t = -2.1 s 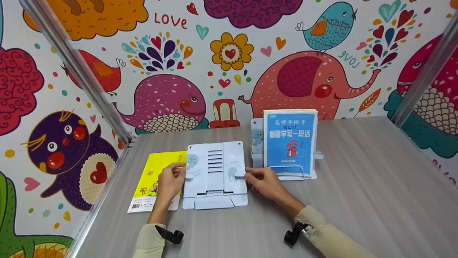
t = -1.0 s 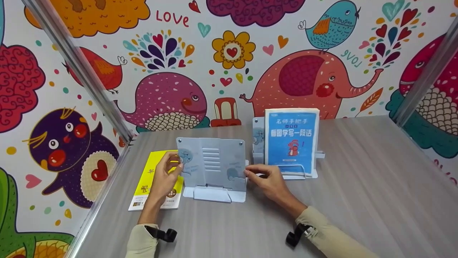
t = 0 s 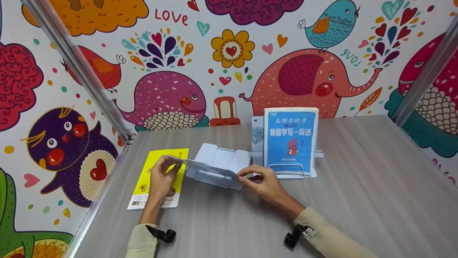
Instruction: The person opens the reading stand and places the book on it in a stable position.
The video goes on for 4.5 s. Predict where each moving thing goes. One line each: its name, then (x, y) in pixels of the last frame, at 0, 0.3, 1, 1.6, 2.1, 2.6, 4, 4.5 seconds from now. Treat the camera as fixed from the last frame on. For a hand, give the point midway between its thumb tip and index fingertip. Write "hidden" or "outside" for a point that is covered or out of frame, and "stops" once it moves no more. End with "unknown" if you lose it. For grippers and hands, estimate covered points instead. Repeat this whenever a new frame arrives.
pale blue folding reading stand: (210, 169) (210, 169) (199, 177) (198, 177) (199, 177) (200, 176) (209, 180) (211, 180)
left hand: (177, 166) (177, 166) (177, 166) (158, 150) (176, 152) (180, 148) (217, 147) (223, 146)
right hand: (238, 180) (239, 181) (219, 206) (231, 186) (229, 185) (225, 181) (223, 196) (225, 198)

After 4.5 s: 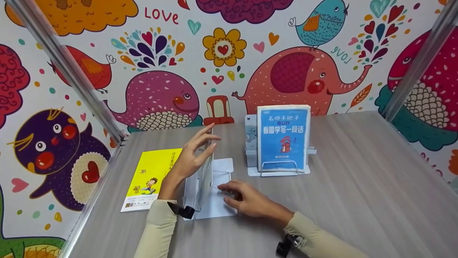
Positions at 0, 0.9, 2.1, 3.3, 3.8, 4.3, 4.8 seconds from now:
pale blue folding reading stand: (205, 179) (208, 177) (209, 175) (209, 168) (207, 163) (208, 160) (207, 154)
left hand: (217, 145) (203, 156) (197, 159) (186, 163) (182, 163) stops
right hand: (220, 197) (198, 212) (210, 204) (229, 191) (231, 182) (235, 173) (238, 167)

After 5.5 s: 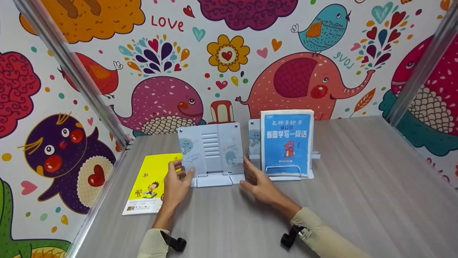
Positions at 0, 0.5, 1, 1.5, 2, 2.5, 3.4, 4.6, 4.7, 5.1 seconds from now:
yellow book: (154, 183) (154, 183) (154, 183) (154, 183) (154, 182) (163, 184) (162, 181) (169, 148) (173, 143) (191, 133)
left hand: (187, 168) (187, 168) (182, 165) (155, 171) (147, 178) (144, 180) (135, 180) (143, 157) (147, 154) (166, 145)
right hand: (241, 172) (240, 173) (241, 172) (211, 199) (193, 199) (188, 197) (186, 196) (199, 169) (203, 164) (219, 152)

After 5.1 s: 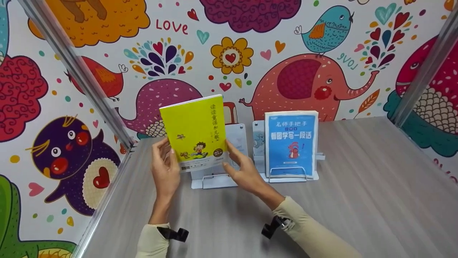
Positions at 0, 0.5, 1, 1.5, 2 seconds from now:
yellow book: (196, 134) (213, 128) (211, 133) (212, 141) (213, 147)
left hand: (170, 146) (186, 136) (187, 143) (188, 150) (190, 155)
right hand: (223, 153) (237, 149) (239, 152) (238, 156) (238, 159)

